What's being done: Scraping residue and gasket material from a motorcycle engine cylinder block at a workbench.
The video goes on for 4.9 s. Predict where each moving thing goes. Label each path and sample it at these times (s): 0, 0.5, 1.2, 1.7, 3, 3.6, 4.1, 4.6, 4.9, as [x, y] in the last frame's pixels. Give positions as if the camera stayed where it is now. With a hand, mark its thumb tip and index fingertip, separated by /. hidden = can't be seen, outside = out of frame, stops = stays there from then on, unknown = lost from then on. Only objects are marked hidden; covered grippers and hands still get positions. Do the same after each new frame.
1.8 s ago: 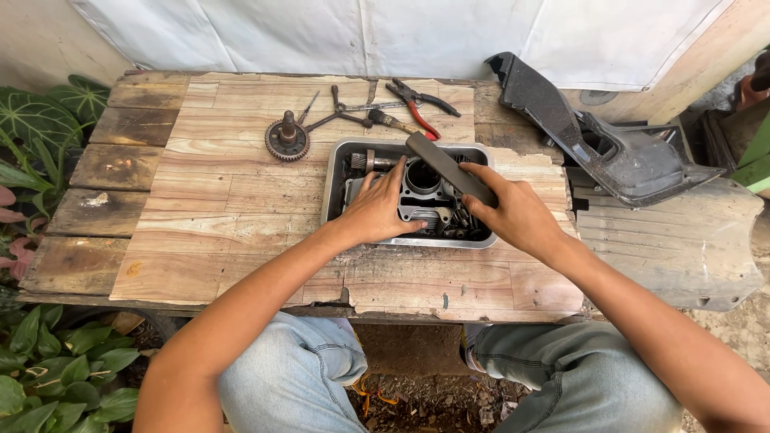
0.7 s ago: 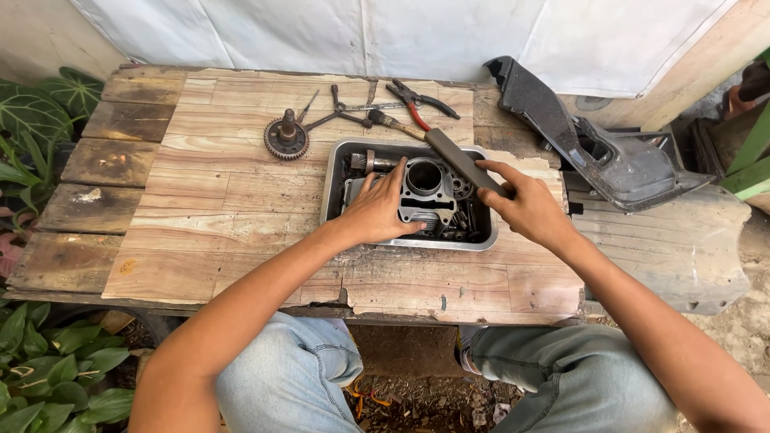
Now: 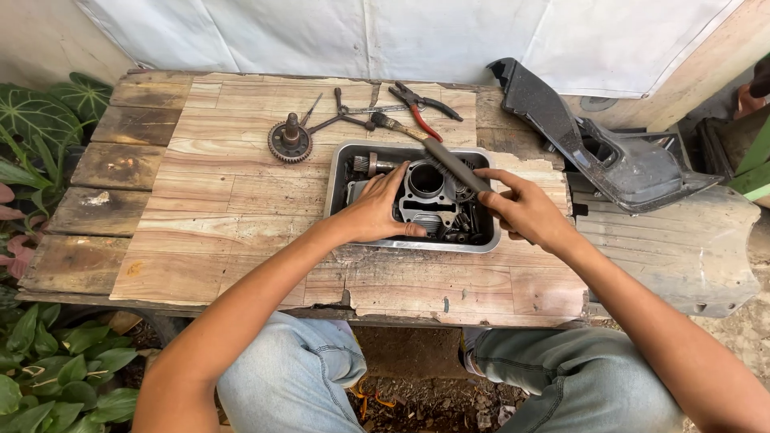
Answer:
left hand: [431, 233]/[406, 162] [424, 221]/[406, 162] [431, 214]/[405, 162] [426, 203]/[411, 163] stops
right hand: [483, 194]/[477, 174] [484, 199]/[478, 178] [475, 203]/[471, 182] [475, 205]/[471, 173] [476, 200]/[474, 167] [467, 207]/[464, 174] [461, 205]/[458, 172] [470, 200]/[468, 166] [472, 201]/[470, 165]

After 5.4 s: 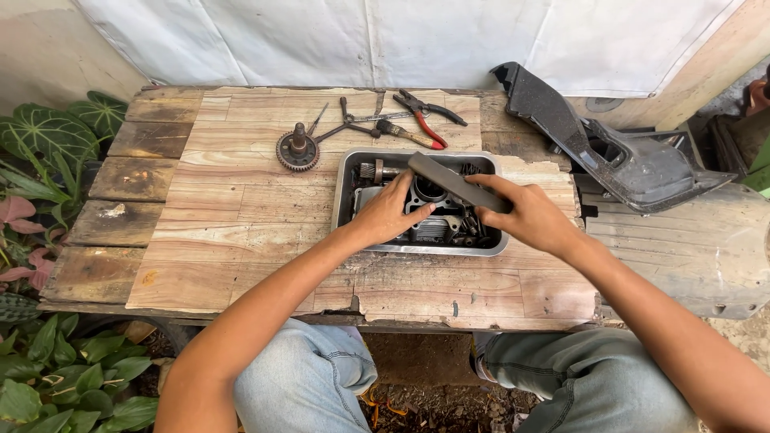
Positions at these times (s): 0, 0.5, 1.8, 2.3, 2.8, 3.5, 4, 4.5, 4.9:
grey rectangular sharpening stone: [458, 184] [456, 185] [453, 194] [458, 196] [450, 189] [450, 185] [453, 188] [454, 186] [473, 167]
left hand: [436, 204]/[417, 167] [434, 204]/[414, 173] [433, 200]/[424, 162] [434, 200]/[424, 164] [433, 201]/[419, 170] [433, 199]/[421, 167] [432, 200]/[418, 169] [446, 223]/[413, 167] [434, 240]/[413, 160]
right hand: [476, 214]/[467, 180] [475, 215]/[465, 177] [472, 217]/[462, 186] [476, 218]/[466, 189] [466, 217]/[460, 187] [462, 209]/[457, 182] [468, 219]/[463, 187] [470, 214]/[465, 182] [482, 198]/[478, 166]

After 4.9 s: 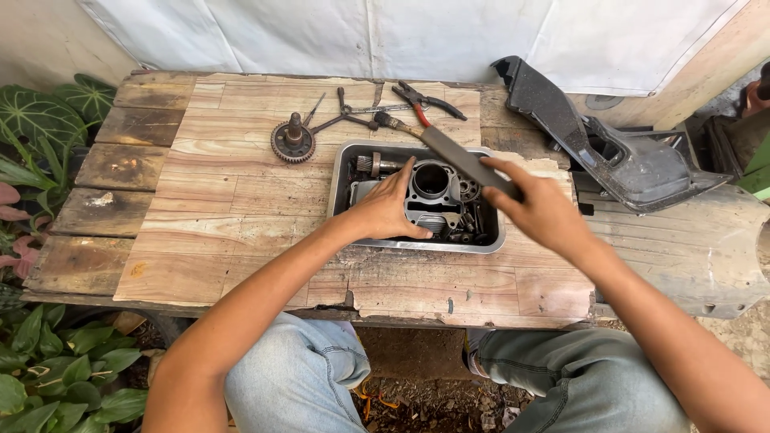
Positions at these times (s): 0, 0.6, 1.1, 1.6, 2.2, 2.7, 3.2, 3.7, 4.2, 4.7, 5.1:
grey rectangular sharpening stone: [472, 165] [449, 175] [447, 186] [444, 191] [450, 182] [450, 188] [454, 190] [463, 179] [467, 184] stops
right hand: [481, 196]/[477, 164] [456, 205]/[455, 176] [450, 216]/[452, 184] [450, 214]/[445, 184] [453, 208]/[452, 175] [458, 215]/[454, 179] [461, 214]/[458, 180] [465, 201]/[464, 167] [469, 206]/[470, 176] [473, 201]/[471, 176] [477, 191]/[475, 174]

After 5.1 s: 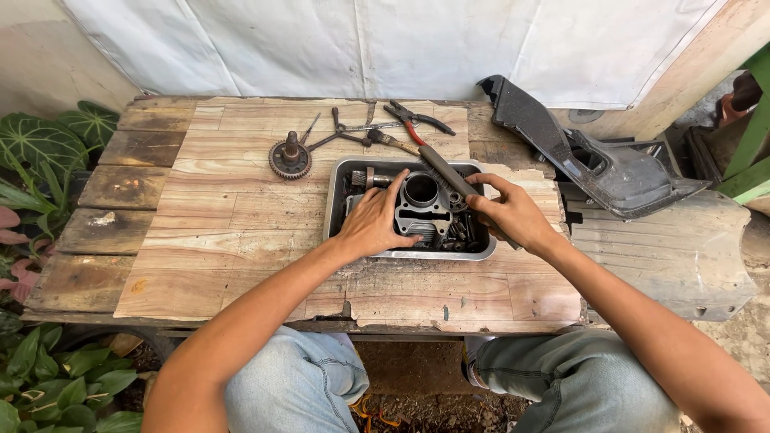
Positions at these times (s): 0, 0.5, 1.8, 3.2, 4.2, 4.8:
left hand: [415, 239]/[404, 170] [417, 238]/[413, 190] stops
right hand: [468, 200]/[467, 183] [471, 201]/[470, 185] [456, 209]/[456, 177] [463, 201]/[463, 169] [464, 208]/[464, 179] [475, 204]/[473, 183]

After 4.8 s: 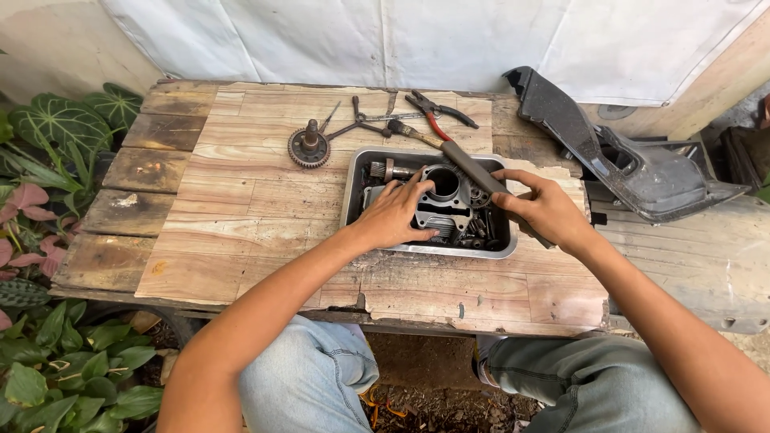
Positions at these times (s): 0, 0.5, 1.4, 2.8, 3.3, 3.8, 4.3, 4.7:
grey rectangular sharpening stone: [486, 182] [482, 184] [480, 199] [447, 169] [466, 187] [459, 191] [458, 182] [475, 195]
left hand: [434, 234]/[432, 185] [433, 234]/[432, 185] [434, 233]/[431, 184] [434, 232]/[431, 182] [435, 232]/[420, 169] stops
right hand: [496, 202]/[493, 180] [490, 204]/[488, 180] [495, 232]/[493, 199] [452, 195]/[455, 166] [467, 211]/[470, 179] [469, 218]/[466, 184] [468, 209]/[466, 176] [487, 225]/[487, 191]

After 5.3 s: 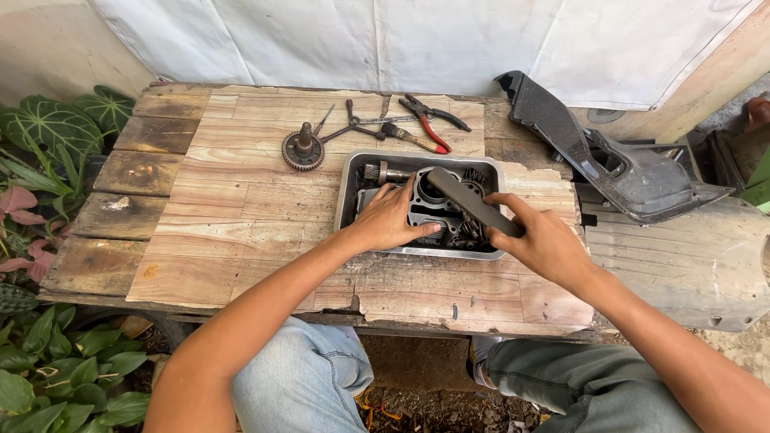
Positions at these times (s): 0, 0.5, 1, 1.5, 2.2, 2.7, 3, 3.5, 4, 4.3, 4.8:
grey rectangular sharpening stone: [475, 203] [466, 195] [453, 179] [484, 174] [482, 173] [482, 165] [449, 182] [447, 186] [452, 180] [436, 194] [451, 177]
right hand: [481, 224]/[481, 190] [474, 227]/[473, 194] [461, 211]/[461, 181] [493, 208]/[496, 179] [487, 205]/[487, 176] [486, 193]/[491, 169] [461, 209]/[460, 181] [457, 213]/[453, 182] [459, 210]/[458, 179] stops

